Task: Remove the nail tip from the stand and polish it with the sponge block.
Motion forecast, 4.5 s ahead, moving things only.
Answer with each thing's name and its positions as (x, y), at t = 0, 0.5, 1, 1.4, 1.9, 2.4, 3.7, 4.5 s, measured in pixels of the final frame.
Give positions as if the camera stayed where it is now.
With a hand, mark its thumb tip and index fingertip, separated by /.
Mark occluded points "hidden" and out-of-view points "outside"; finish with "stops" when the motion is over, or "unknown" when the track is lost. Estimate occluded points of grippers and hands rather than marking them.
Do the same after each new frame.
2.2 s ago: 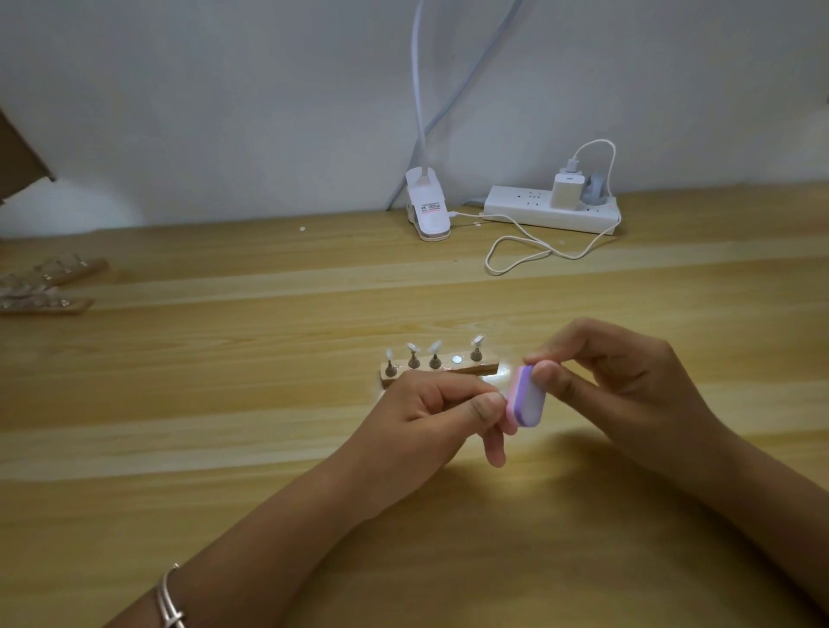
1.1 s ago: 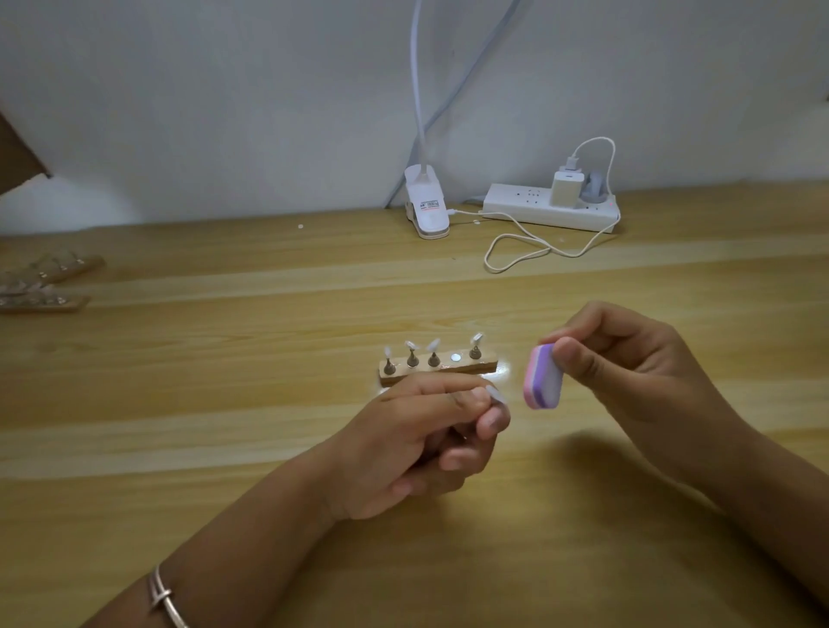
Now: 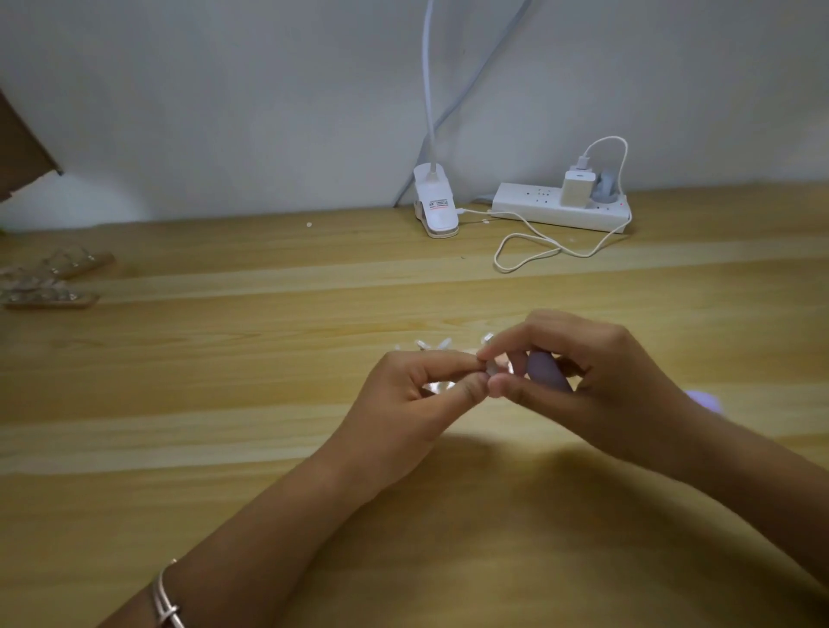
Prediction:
pink and purple sponge block: (547, 370) (501, 327) (532, 332) (540, 332) (571, 372) (566, 387) (513, 385) (503, 391)
nail tip on metal holder: (492, 369) (463, 350) stops
nail tip on metal holder: (487, 339) (487, 341) (487, 343) (493, 344) (498, 371) (494, 378) (491, 393) hidden
left hand: (488, 378)/(504, 368) (434, 366)/(418, 329) (426, 365)/(419, 348) (426, 365)/(419, 350) (498, 387)/(503, 362) (484, 385)/(494, 379) (488, 395)/(499, 389) (476, 393)/(491, 388)
right hand: (491, 379)/(482, 357) (461, 346)/(454, 329) (479, 348)/(492, 342) (490, 343)/(497, 341) (508, 393)/(499, 380) (500, 392)/(483, 334) (517, 376)/(524, 383) (506, 381)/(503, 383)

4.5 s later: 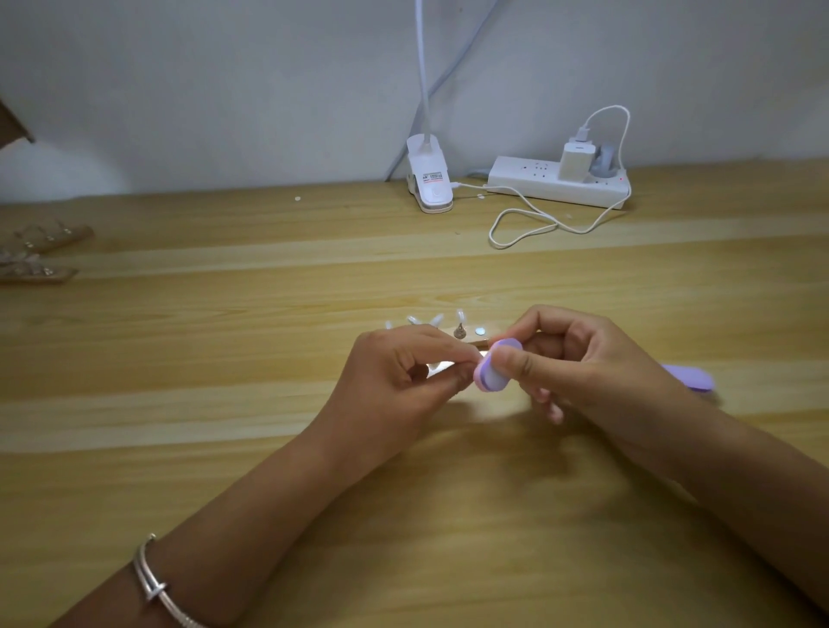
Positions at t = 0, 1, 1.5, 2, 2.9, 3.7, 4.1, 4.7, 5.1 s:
pink and purple sponge block: (496, 366) (506, 359) (512, 353) (515, 324) (497, 336) (481, 371) (481, 367) (487, 362) (496, 338)
nail tip on metal holder: hidden (484, 372) (486, 370) (482, 349) (484, 358) (479, 348) (476, 344) (478, 341) (477, 348)
left hand: (468, 369)/(484, 364) (478, 370)/(493, 361) (475, 370)/(487, 366) (475, 355)/(485, 362) (477, 351)/(487, 367) (475, 356)/(493, 364) (473, 349)/(487, 355) stops
right hand: (499, 356)/(496, 358) (490, 357)/(498, 352) (514, 347)/(513, 344) (532, 335)/(527, 321) (511, 341)/(494, 314) (500, 367)/(478, 343) (502, 366)/(487, 344) (502, 364)/(492, 340) (515, 340)/(506, 323)

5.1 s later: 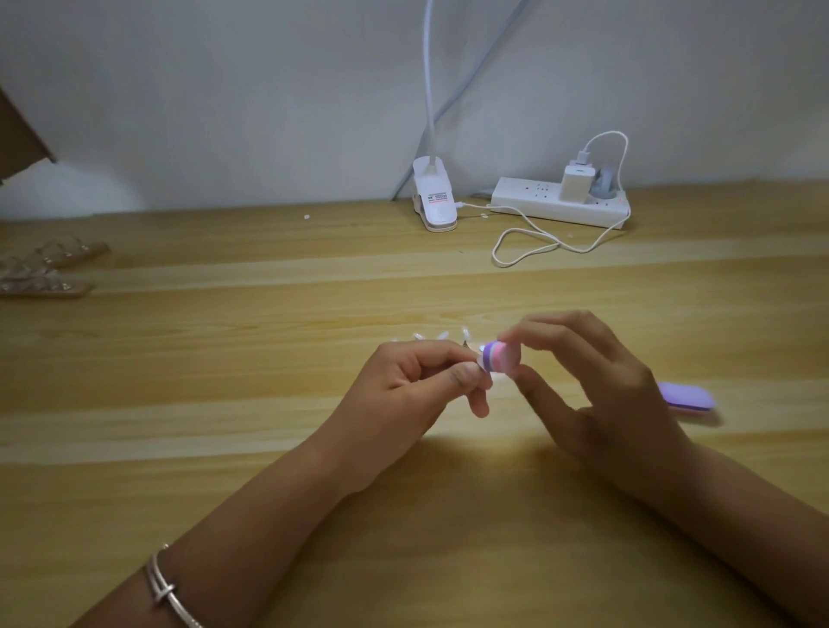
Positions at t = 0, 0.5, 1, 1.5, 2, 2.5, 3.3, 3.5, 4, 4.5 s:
pink and purple sponge block: (500, 356) (493, 375) (512, 345) (479, 392) (501, 362) (579, 337) (523, 383) (541, 374) (554, 384) (551, 403)
nail tip on metal holder: (482, 366) (481, 367) (480, 368) (471, 368) (474, 370) (464, 351) (474, 371) (475, 375) (483, 374) (481, 381)
left hand: (482, 363)/(495, 389) (474, 364)/(498, 385) (468, 364)/(481, 394) (471, 369)/(474, 399) (468, 376)/(466, 403) (457, 352)/(471, 376) (473, 377)/(477, 376) (473, 380)/(478, 380) (486, 377)/(488, 378) (493, 384)/(490, 381)
right hand: (518, 359)/(509, 341) (512, 368)/(506, 347) (532, 347)/(524, 332) (499, 379)/(491, 358) (519, 354)/(510, 332) (574, 338)/(570, 337) (491, 385)/(502, 382) (499, 381)/(506, 373) (495, 376)/(494, 364) (495, 376)/(492, 370)

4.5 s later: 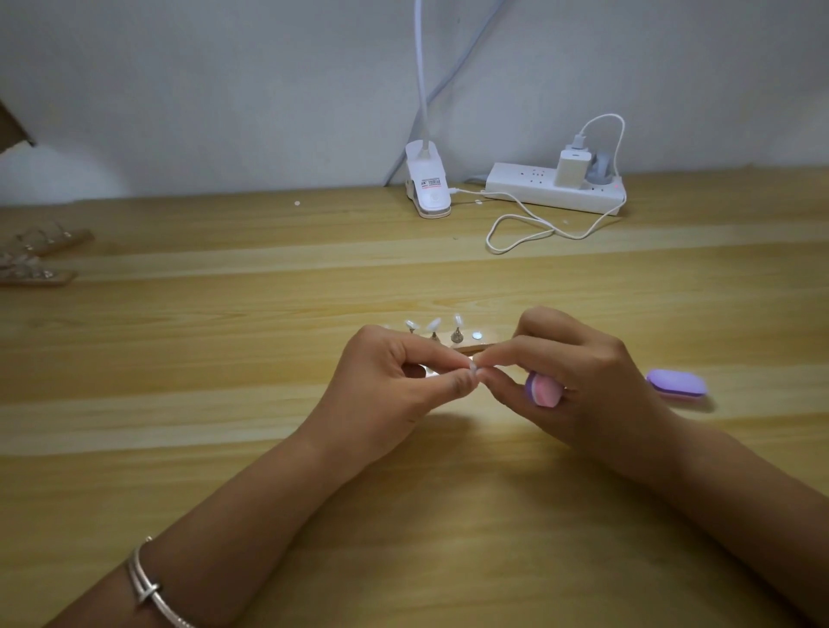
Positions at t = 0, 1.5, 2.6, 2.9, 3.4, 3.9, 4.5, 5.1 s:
pink and purple sponge block: (544, 390) (479, 352) (489, 352) (489, 353) (474, 372) (501, 341) (495, 350) (479, 365)
nail tip on metal holder: (473, 368) hidden hidden hidden (468, 351) (474, 347) (472, 352) hidden
left hand: (485, 370)/(483, 367) (483, 365)/(479, 353) (476, 364)/(475, 359) (474, 363)/(474, 358) (470, 361)/(473, 353) (472, 361)/(476, 351) (476, 362)/(484, 350) (480, 355)/(488, 356)
right hand: (488, 363)/(484, 356) (507, 351)/(482, 332) (507, 349)/(493, 340) (502, 354)/(492, 343) (489, 368)/(481, 364) (512, 340)/(506, 335) (513, 346)/(498, 339) (504, 357)/(489, 346)

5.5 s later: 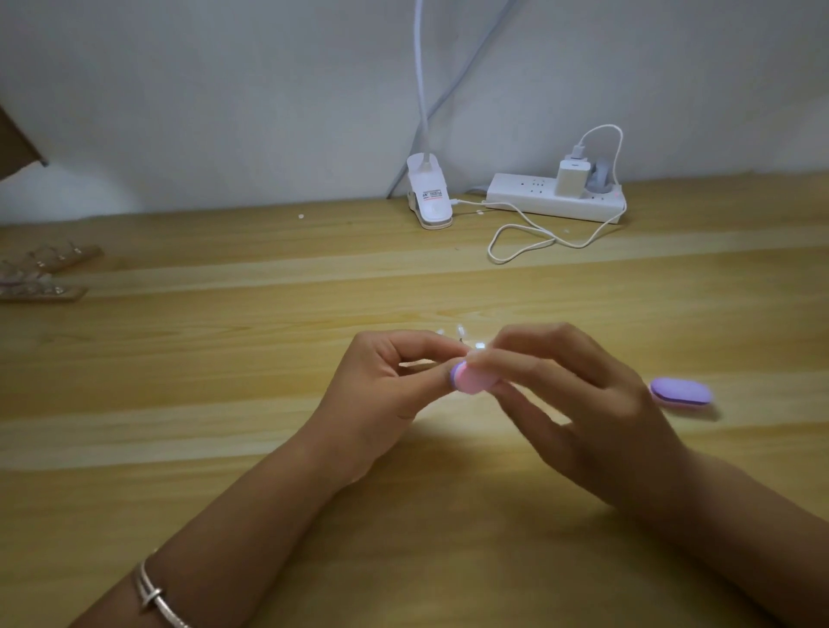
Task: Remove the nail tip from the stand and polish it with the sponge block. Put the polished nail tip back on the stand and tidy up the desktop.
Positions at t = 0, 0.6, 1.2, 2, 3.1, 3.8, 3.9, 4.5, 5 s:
pink and purple sponge block: (473, 377) (489, 350) (505, 346) (531, 365) stops
wooden nail tip stand: (434, 367) (434, 367) (434, 367) (434, 367) (492, 292) outside outside outside outside
nail tip on metal holder: (460, 334) (460, 334) (460, 334) (460, 334) (508, 286) hidden hidden hidden hidden
nail tip on metal holder: hidden (470, 366) (465, 363) (472, 373) (530, 284) hidden hidden hidden hidden
left hand: (473, 372)/(479, 364) (469, 376)/(472, 364) (462, 372)/(465, 368) (474, 378)/(481, 368) (451, 308)/(447, 287) (665, 299)/(687, 285) (671, 287)/(689, 279) (680, 263)/(684, 277) (552, 263)/(559, 269)
right hand: (497, 371)/(477, 353) (522, 351)/(499, 327) (519, 357)/(506, 331) (477, 375)/(475, 361) (527, 305)/(528, 292) outside outside outside (800, 196)/(794, 203)

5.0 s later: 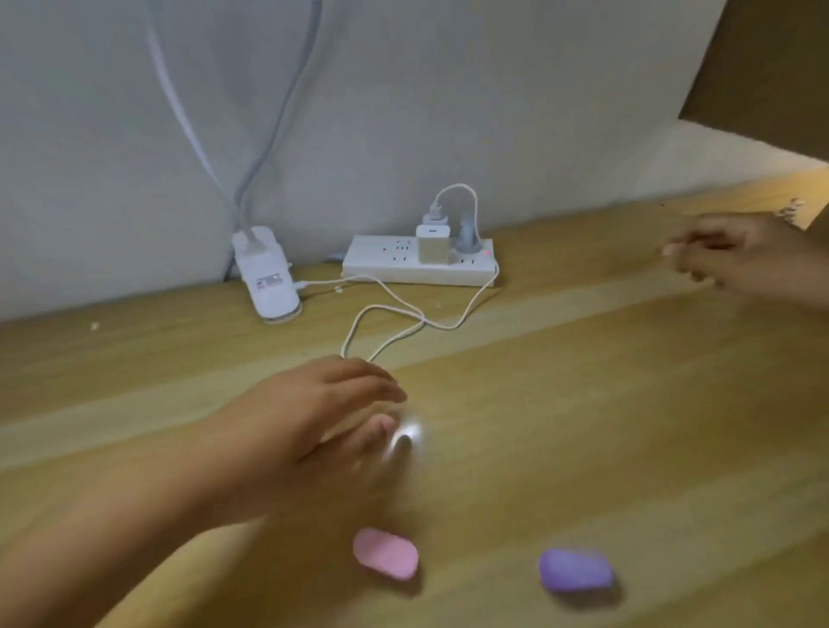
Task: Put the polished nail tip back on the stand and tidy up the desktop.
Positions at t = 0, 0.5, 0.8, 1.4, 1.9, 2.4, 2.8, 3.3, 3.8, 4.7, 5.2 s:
pink and purple sponge block: (385, 553) (349, 538) (244, 541) (296, 457) (341, 382) (356, 481) (366, 475) (318, 611) (325, 605) (332, 585) (327, 591)
wooden nail tip stand: outside outside outside hidden hidden (326, 528) (315, 558) (296, 575) stops
nail tip on metal holder: hidden hidden hidden hidden hidden (255, 539) (264, 566) outside outside outside outside
left hand: (390, 416)/(412, 398) (25, 599)/(50, 547) outside unknown
right hand: (665, 256)/(661, 260) (338, 566)/(318, 559) (244, 552)/(167, 555) unknown

